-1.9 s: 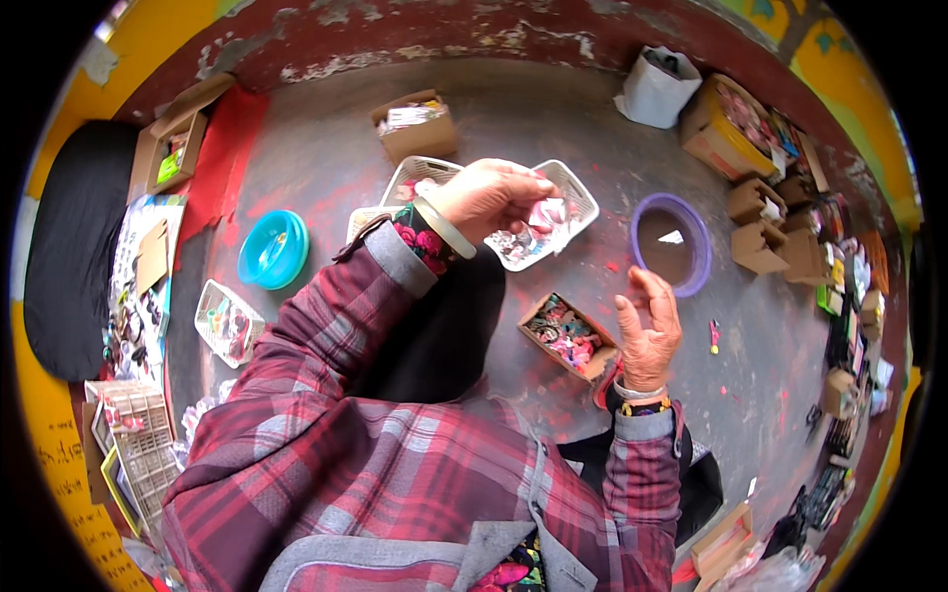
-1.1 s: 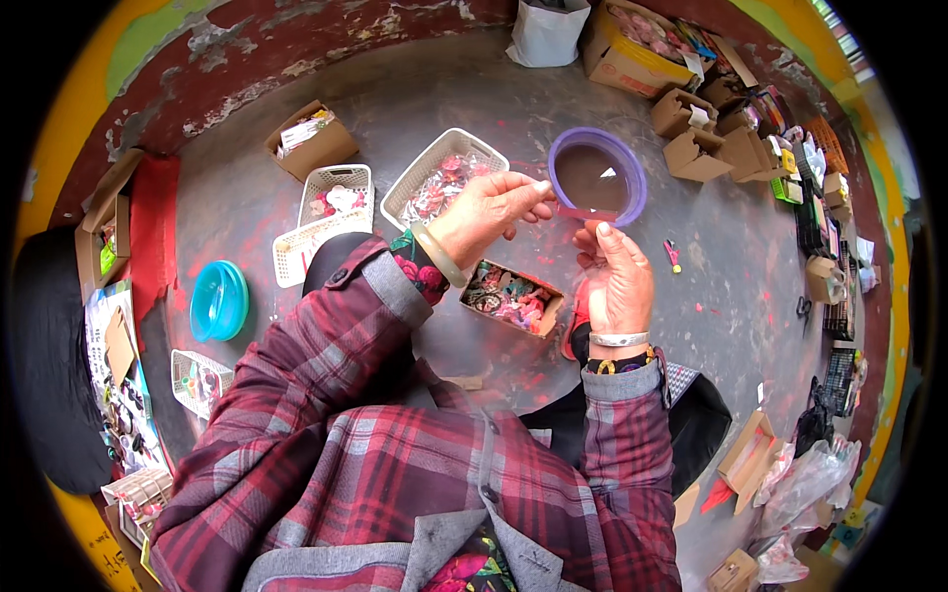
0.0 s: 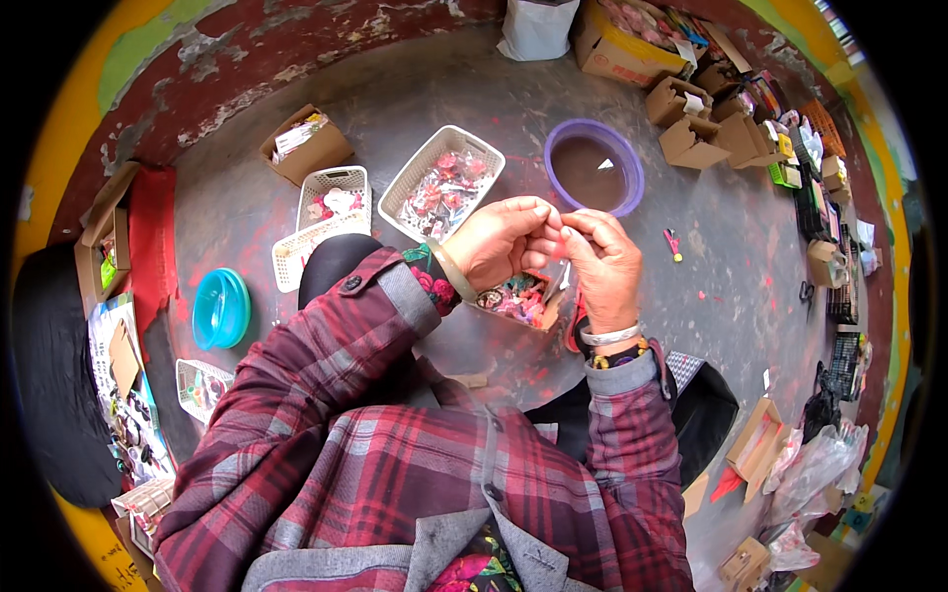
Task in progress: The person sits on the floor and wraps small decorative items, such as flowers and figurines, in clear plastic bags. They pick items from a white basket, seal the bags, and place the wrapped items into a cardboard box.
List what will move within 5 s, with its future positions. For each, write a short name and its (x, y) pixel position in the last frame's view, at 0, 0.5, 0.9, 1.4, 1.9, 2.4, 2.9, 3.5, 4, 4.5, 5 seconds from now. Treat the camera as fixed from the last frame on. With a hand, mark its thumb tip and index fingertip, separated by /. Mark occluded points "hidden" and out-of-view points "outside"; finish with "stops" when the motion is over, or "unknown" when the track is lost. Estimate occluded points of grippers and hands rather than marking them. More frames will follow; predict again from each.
clear plastic bag: (563, 244) (559, 247) (565, 235) (556, 257) (553, 265) (552, 266) (551, 266) (549, 269) (556, 263) (554, 245) (546, 239)
left hand: (548, 205)/(562, 221) (555, 242)/(558, 235) (548, 233)/(551, 218) (540, 247)/(546, 249) (543, 251)/(543, 256) (546, 252)/(550, 255) (536, 248)/(545, 251) (543, 254)/(553, 256) (553, 262)/(548, 256) (548, 248)/(546, 247) (540, 245)/(546, 235)
right hand: (566, 233)/(569, 212) (545, 260)/(555, 204) (585, 236)/(582, 228) (578, 251)/(572, 245) (566, 258)/(564, 257) (559, 258)/(563, 257) (569, 255)/(566, 253) (554, 263)/(565, 258) (557, 258)/(569, 257) (554, 250)/(564, 233) (554, 250)/(556, 227)

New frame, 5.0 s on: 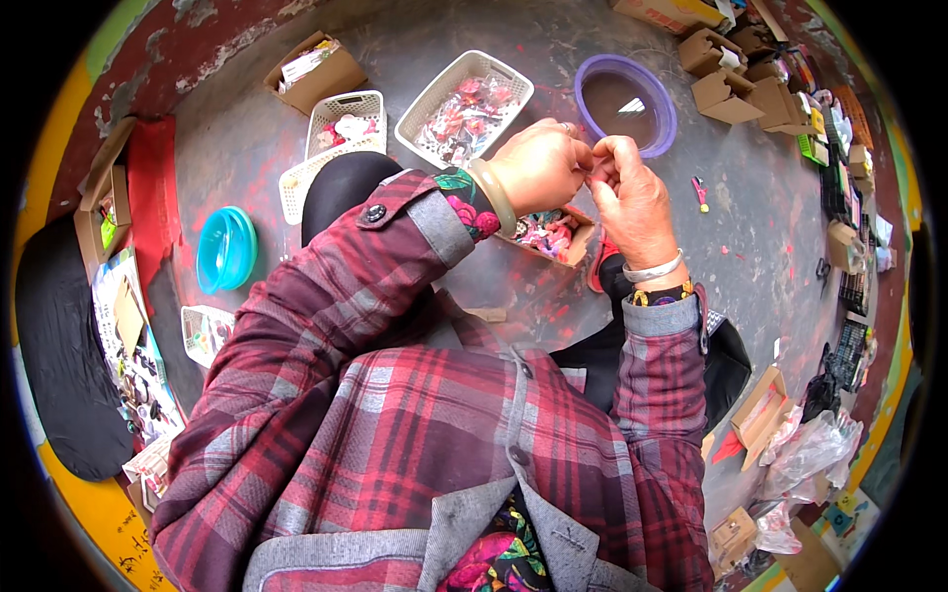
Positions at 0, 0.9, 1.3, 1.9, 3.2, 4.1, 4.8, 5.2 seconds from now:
clear plastic bag: (590, 166) (549, 126) (549, 126) (553, 120) (578, 159) (587, 193) stops
black and white checkered bow: hidden hidden (517, 232) (566, 194) (609, 173) (591, 198) (581, 197) (581, 196)
left hand: (582, 172)/(589, 162) (531, 134)/(526, 132) (535, 136)/(528, 134) (533, 124)/(526, 121) (569, 184)/(564, 180) (579, 186)/(577, 186) (583, 173)/(577, 175) (588, 164)/(584, 172)
right hand: (598, 178)/(603, 154) (525, 221)/(517, 210) (518, 228)/(517, 226) (586, 189)/(582, 180) (633, 181)/(633, 165) (608, 199)/(600, 184) (616, 192)/(606, 175) (625, 196)/(603, 173)

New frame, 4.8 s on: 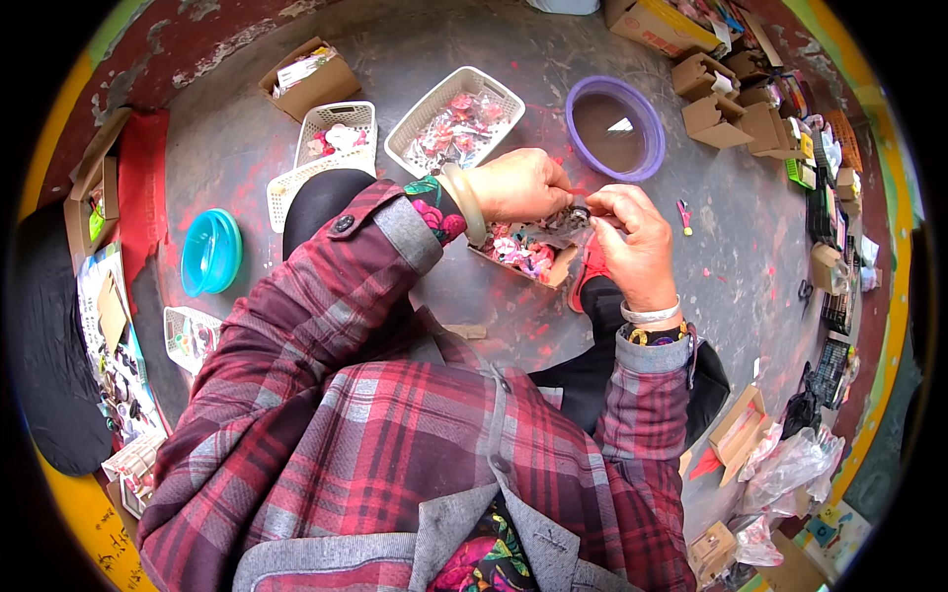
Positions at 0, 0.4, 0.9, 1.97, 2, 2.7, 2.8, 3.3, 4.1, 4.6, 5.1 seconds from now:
clear plastic bag: (567, 219) (567, 218) (569, 220) (577, 191) (577, 191) (581, 210) (578, 214) (582, 213) (539, 168) (539, 152) (538, 150)
black and white checkered bow: (564, 223) (564, 223) (566, 225) (567, 205) (567, 204) (576, 214) (575, 217) (579, 216) (534, 176) (535, 161) (536, 160)
left hand: (568, 199)/(562, 201) (572, 191)/(569, 198) (572, 188)/(570, 198) (574, 159)/(589, 167) (573, 158)/(588, 167) (585, 191)/(595, 197) (583, 195)/(589, 198) (586, 205)/(590, 196) (542, 156)/(549, 162) (540, 137)/(549, 141) (539, 135)/(550, 140)
right hand: (599, 220)/(590, 203) (608, 225)/(588, 201) (611, 230)/(587, 200) (605, 189)/(590, 191) (605, 189)/(590, 191) (598, 194)/(600, 182) (593, 194)/(597, 187) (604, 200)/(607, 200) (648, 189)/(647, 186) (567, 196)/(566, 195) (529, 224)/(523, 219)

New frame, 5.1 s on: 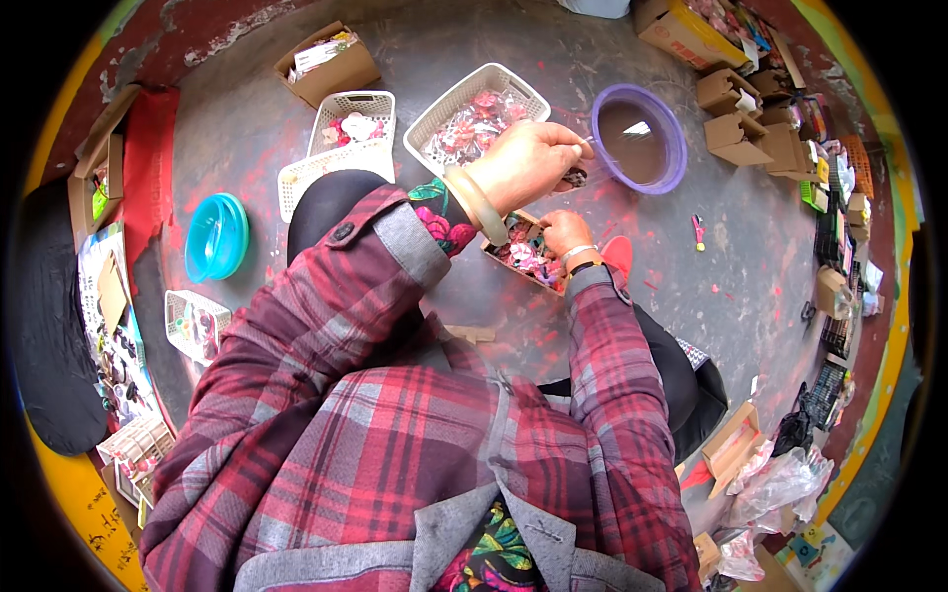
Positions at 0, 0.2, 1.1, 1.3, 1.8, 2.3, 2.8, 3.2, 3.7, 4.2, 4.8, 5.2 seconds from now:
clear plastic bag: (575, 166) (575, 165) (612, 206) (609, 207) (610, 215) (611, 216) (610, 209) (610, 218) (616, 216) (609, 239) (624, 205) (500, 68)
black and white checkered bow: (572, 176) (572, 176) (606, 213) (605, 215) (606, 224) (606, 227) (604, 216) (606, 226) (613, 222) (606, 247) (621, 216) (504, 80)
left hand: (578, 151)/(587, 156) (580, 150)/(590, 154) (617, 175)/(627, 180) (613, 175)/(616, 182) (610, 168)/(627, 169) (619, 162)/(621, 168) (613, 170)/(613, 169) (620, 188)/(619, 184) (624, 187)/(626, 184) (615, 207)/(609, 210) (605, 160)/(599, 169) (461, 52)/(457, 50)
right hand: (548, 231)/(541, 225) (564, 232)/(553, 225) (638, 202)/(637, 194) (640, 201)/(638, 194) (651, 204)/(645, 183) (650, 205)/(641, 190) (667, 196)/(658, 167) (640, 202)/(640, 194) (648, 203)/(643, 200) (638, 210)/(636, 210) (704, 197)/(692, 202) (735, 217)/(720, 227)

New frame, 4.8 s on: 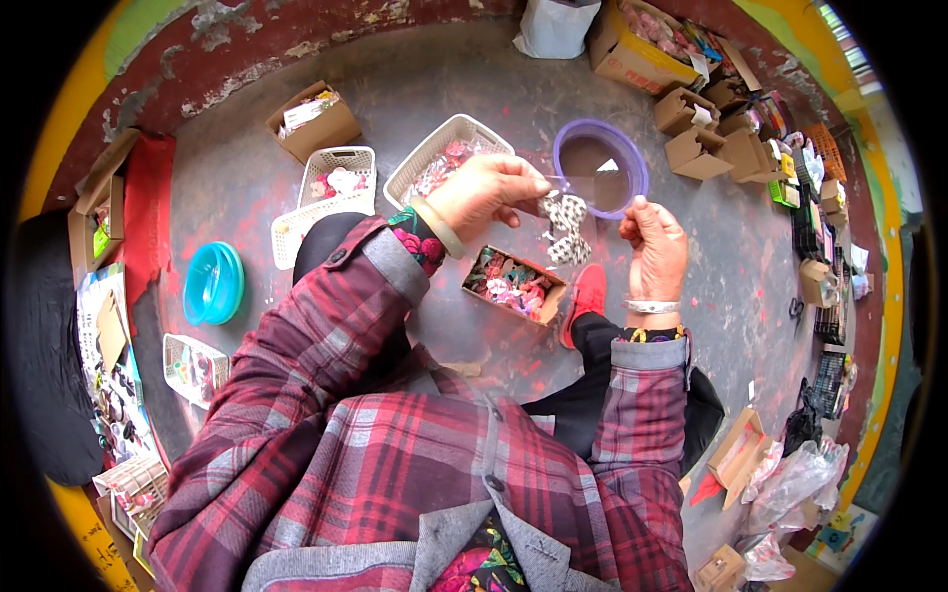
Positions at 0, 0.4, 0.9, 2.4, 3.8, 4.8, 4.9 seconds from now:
clear plastic bag: (566, 218) (452, 117) hidden hidden hidden hidden hidden
black and white checkered bow: (564, 228) (456, 127) hidden hidden hidden hidden hidden
clear plastic bag: hidden hidden hidden hidden (343, 201) (330, 194) (338, 181)
left hand: (543, 182)/(541, 191) (420, 107)/(417, 105) (420, 186)/(424, 189) (336, 237)/(334, 228) (330, 197)/(331, 202) (318, 195)/(320, 195) (319, 174)/(322, 177)
right hand: (641, 200)/(632, 207) (674, 213)/(663, 225) (631, 207)/(624, 223) (582, 206)/(581, 220) (575, 214)/(573, 234) (548, 218)/(550, 236) (546, 217)/(546, 235)

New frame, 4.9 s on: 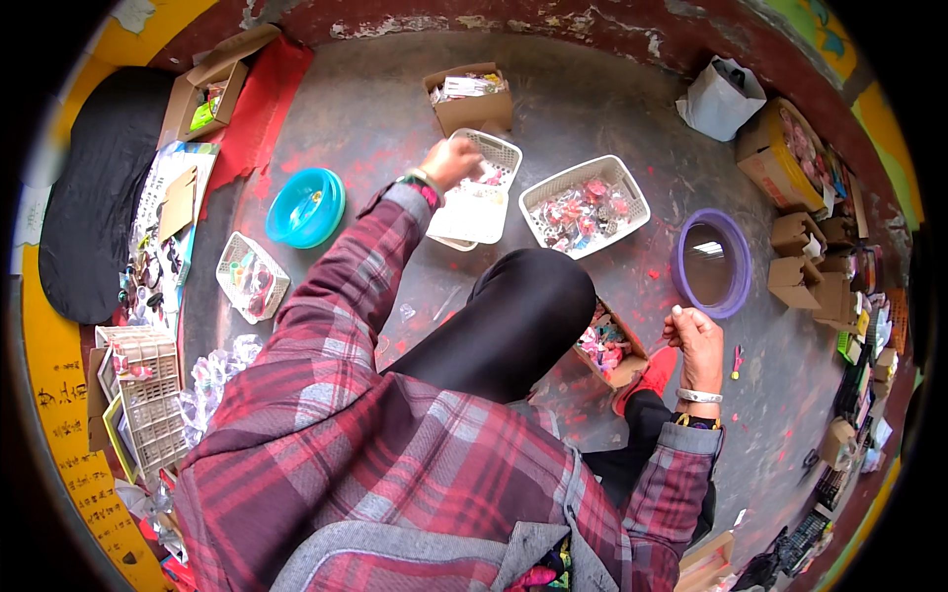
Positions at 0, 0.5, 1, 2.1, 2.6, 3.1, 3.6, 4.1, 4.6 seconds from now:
clear plastic bag: (483, 172) (703, 317) (730, 308) (710, 309) (701, 320) (693, 328) (685, 331) (689, 329) (686, 319)
left hand: (468, 157)/(468, 160) (683, 310)/(686, 306) (714, 297)/(715, 299) (708, 295)/(708, 304) (702, 313)/(699, 315) (686, 322)/(688, 322) (681, 318)/(685, 319) (694, 324)/(686, 319) (678, 316)/(676, 307)
right hand: (673, 304)/(664, 318) (691, 329)/(713, 298) (736, 327)/(725, 323) (714, 318)/(723, 305) (702, 330)/(705, 316) (702, 335)/(701, 327) (694, 331)/(695, 329) (688, 326)/(694, 326) (687, 321)/(696, 313)

